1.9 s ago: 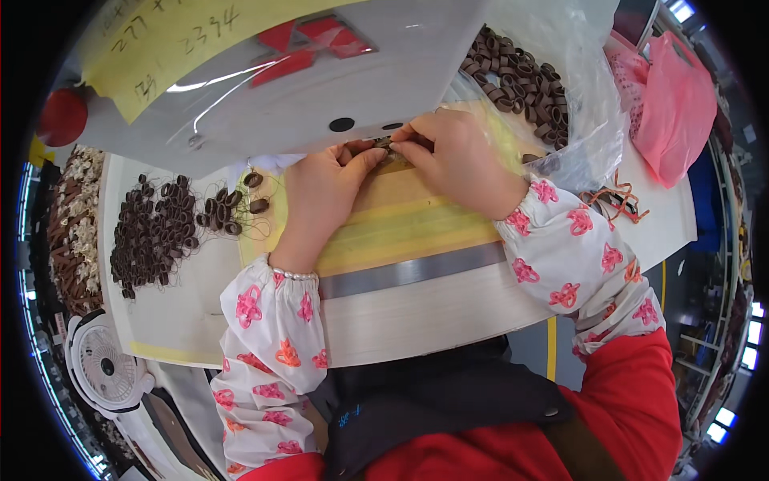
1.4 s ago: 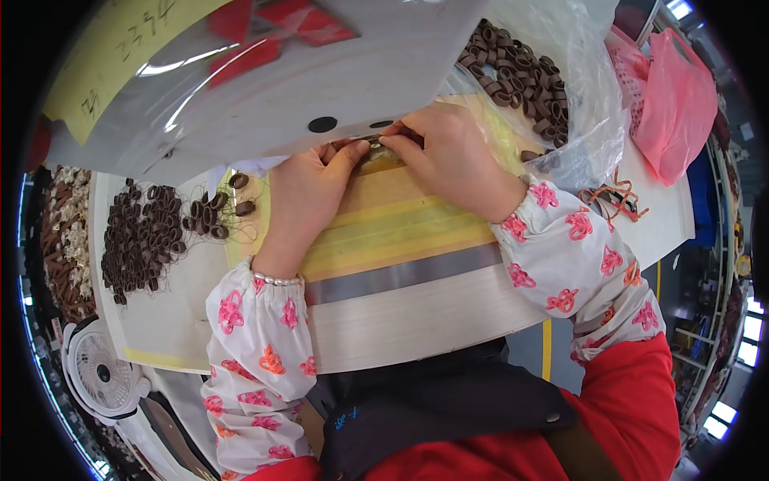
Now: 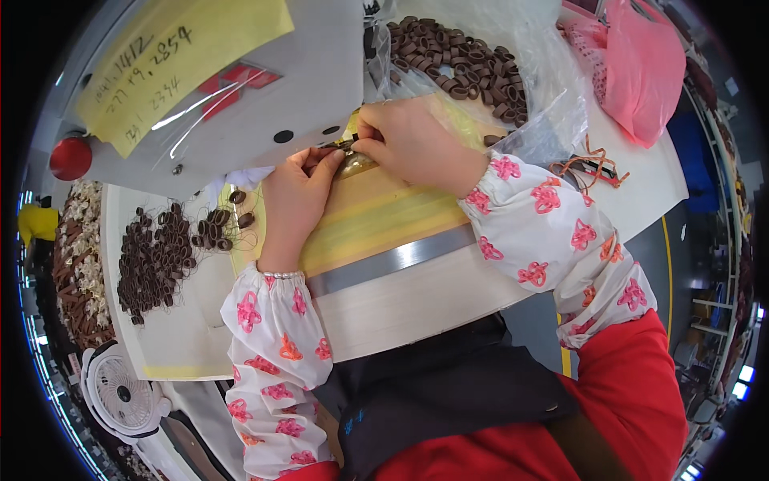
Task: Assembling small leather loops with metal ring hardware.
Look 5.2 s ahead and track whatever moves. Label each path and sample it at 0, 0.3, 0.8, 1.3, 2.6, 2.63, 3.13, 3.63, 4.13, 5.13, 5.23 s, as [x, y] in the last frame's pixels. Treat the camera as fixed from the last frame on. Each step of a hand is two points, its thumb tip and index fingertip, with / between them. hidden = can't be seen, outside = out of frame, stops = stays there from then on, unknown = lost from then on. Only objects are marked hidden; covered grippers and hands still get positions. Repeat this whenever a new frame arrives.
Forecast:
brown leather loop: [345, 146] [322, 179] [286, 201] [250, 225] stops
brown leather loop: hidden hidden [494, 69] [370, 158] [353, 150] [352, 151] [351, 148] [348, 145] [353, 142] [373, 185] [356, 168]
left hand: [339, 152]/[330, 160] [316, 197]/[304, 215] [329, 178]/[319, 153] [334, 164]/[324, 162] [346, 160]/[338, 159] [344, 158]/[337, 158] [342, 152]/[333, 156] [338, 150]/[329, 153] [341, 149]/[327, 155] [344, 179]/[345, 174] [344, 178]/[342, 167]
right hand: [361, 144]/[373, 137] [406, 110]/[415, 99] [504, 89]/[498, 78] [375, 168]/[364, 152] [363, 149]/[368, 141] [362, 148]/[368, 140] [363, 144]/[370, 136] [365, 138]/[375, 135] [366, 139]/[377, 133] [373, 200]/[377, 191] [366, 175]/[370, 167]

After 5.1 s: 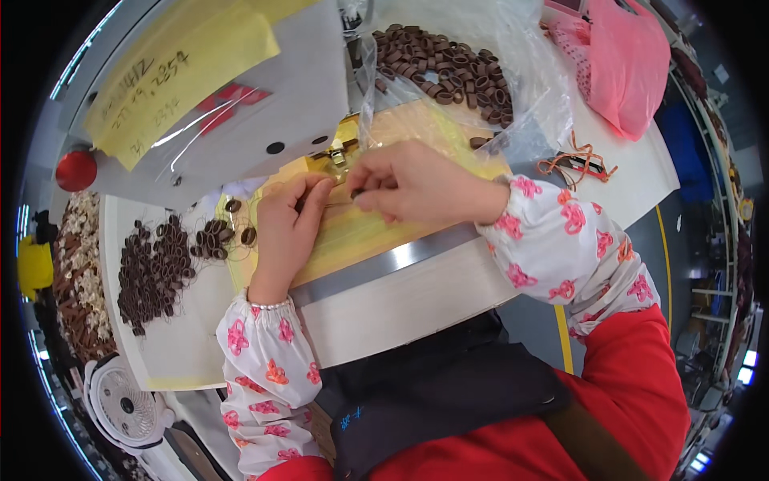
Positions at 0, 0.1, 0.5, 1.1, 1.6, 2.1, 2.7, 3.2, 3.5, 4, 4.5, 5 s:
brown leather loop: [358, 194] [341, 178] [337, 162] [337, 160] [337, 158] [333, 157] [331, 157] [276, 206] [234, 233] stops
brown leather loop: hidden hidden hidden hidden hidden hidden hidden hidden [356, 151] [338, 182] [342, 177] [340, 171]
left hand: [330, 189]/[330, 184] [330, 188]/[327, 177] [329, 173]/[323, 170] [326, 166]/[318, 171] [326, 164]/[320, 174] [326, 163]/[318, 170] [333, 171]/[323, 180] [258, 215]/[252, 207] [317, 177]/[304, 159] [337, 196]/[331, 178] [332, 188]/[330, 177] [342, 191]/[333, 193]
right hand: [359, 208]/[362, 199] [350, 184]/[354, 176] [346, 160]/[351, 151] [345, 153]/[353, 147] [348, 152]/[356, 144] [345, 152]/[354, 143] [351, 155]/[360, 144] [441, 101]/[449, 96] [369, 155]/[373, 145] [352, 187]/[348, 175] [350, 181]/[344, 166] [348, 200]/[339, 189]

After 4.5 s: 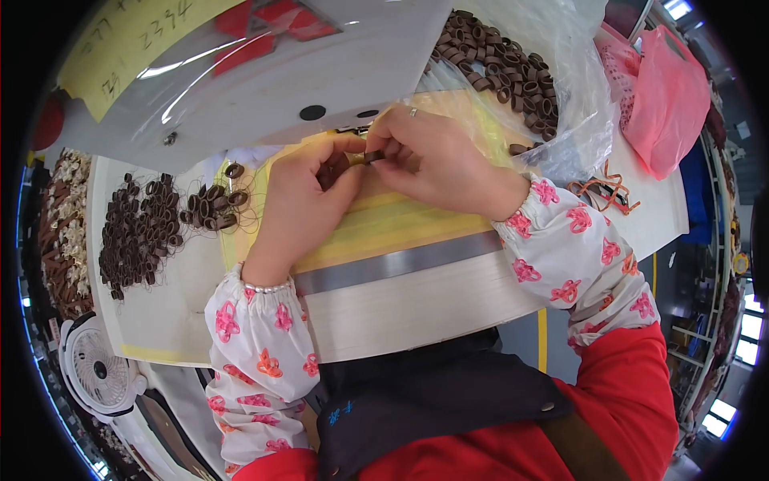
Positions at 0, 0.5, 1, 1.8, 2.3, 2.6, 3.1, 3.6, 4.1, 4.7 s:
brown leather loop: [374, 156] [372, 149] [371, 143] [367, 133] [362, 131] [360, 130] [364, 131] [382, 239] [360, 163] [369, 137]
left hand: [360, 166]/[358, 154] [371, 171]/[359, 171] [362, 150]/[351, 145] [357, 134]/[344, 134] [359, 136]/[343, 139] [349, 136]/[336, 142] [340, 160]/[335, 157] [375, 172]/[373, 170] [355, 171]/[356, 156] [358, 143]/[347, 143]
right hand: [382, 162]/[380, 145] [378, 183]/[372, 170] [381, 147]/[383, 134] [386, 129]/[389, 127] [382, 128]/[396, 127] [374, 129]/[387, 125] [372, 136]/[384, 131] [382, 240]/[380, 225] [372, 162]/[379, 156] [383, 134]/[388, 126]

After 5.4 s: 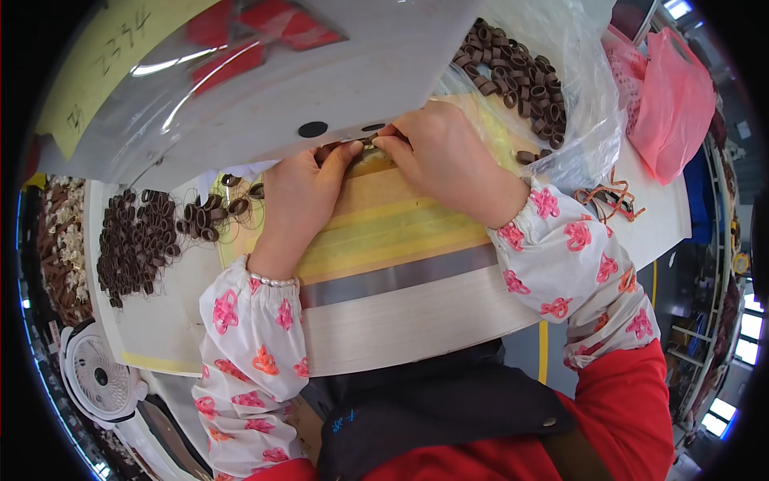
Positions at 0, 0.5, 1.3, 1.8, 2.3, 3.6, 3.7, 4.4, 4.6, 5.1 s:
brown leather loop: [367, 143] [369, 140] [327, 179] [279, 204] [237, 229] stops
brown leather loop: hidden hidden hidden [478, 82] [383, 161] [369, 152] [369, 148] [366, 140] [365, 141] [357, 135]
left hand: [358, 146]/[340, 153] [355, 145]/[339, 154] [309, 199]/[297, 211] [339, 172]/[328, 142] [343, 155]/[327, 152] [361, 154]/[349, 148] [360, 152]/[348, 147] [356, 141]/[343, 144] [355, 141]/[340, 143] [348, 142]/[336, 143]
right hand: [385, 141]/[398, 132] [386, 136]/[396, 133] [467, 92]/[471, 81] [482, 88]/[470, 74] [390, 167]/[380, 152] [385, 151]/[386, 140] [385, 147]/[385, 137] [380, 134]/[382, 127] [382, 134]/[391, 132] [377, 135]/[394, 131]

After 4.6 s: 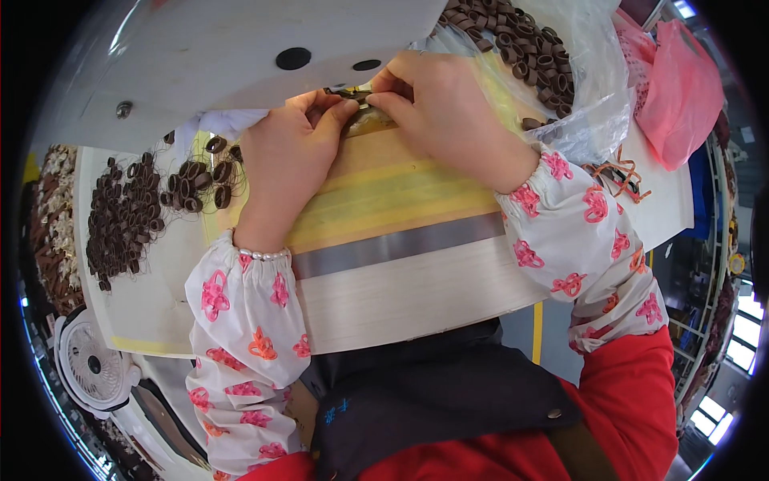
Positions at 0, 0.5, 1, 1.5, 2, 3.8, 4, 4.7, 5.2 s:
brown leather loop: [362, 102] [353, 96] [359, 96] [403, 160] [362, 128] [357, 97] [355, 98] [300, 152] [247, 138]
left hand: [351, 101]/[335, 106] [343, 103]/[330, 105] [346, 101]/[334, 106] [383, 168]/[380, 161] [352, 130]/[356, 117] [347, 103]/[334, 111] [341, 103]/[331, 113] [285, 162]/[270, 182] [328, 133]/[315, 98]
right hand: [380, 93]/[389, 92] [374, 96]/[393, 92] [375, 94]/[395, 89] [370, 129]/[380, 126] [374, 148]/[388, 138] [378, 96]/[395, 87] [372, 95]/[393, 88] [488, 47]/[481, 34] [407, 104]/[388, 82]

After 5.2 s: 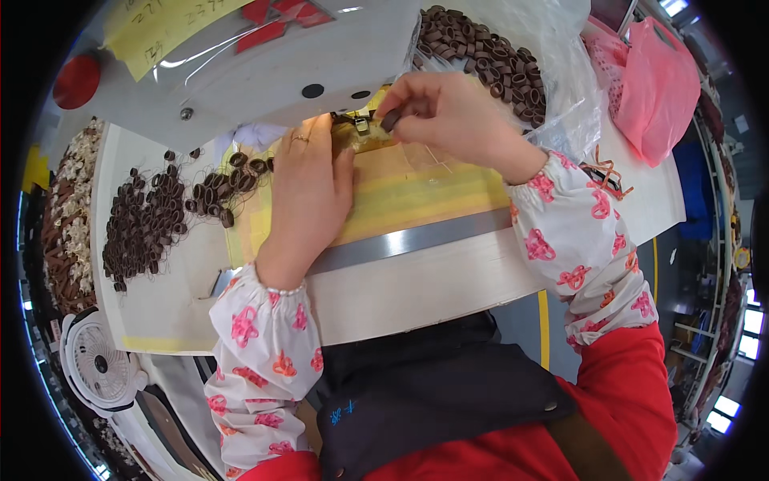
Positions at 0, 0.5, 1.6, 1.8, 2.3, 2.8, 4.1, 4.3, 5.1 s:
brown leather loop: [390, 120] [384, 140] [370, 143] [371, 149] [377, 155] [380, 151] [372, 124] stops
left hand: [343, 149]/[333, 120] [373, 159]/[360, 138] [363, 150]/[364, 138] [367, 158]/[367, 149] [376, 155]/[363, 158] [383, 149]/[350, 159] [362, 127]/[352, 131] [364, 124]/[350, 130] [364, 130]/[350, 133]
right hand: [408, 125]/[393, 108] [392, 141]/[380, 125] [380, 152]/[379, 135] [379, 157]/[372, 141] [379, 164]/[373, 145] [381, 155]/[375, 142] [386, 119]/[388, 113] [384, 119]/[387, 114] [393, 121]/[398, 119]

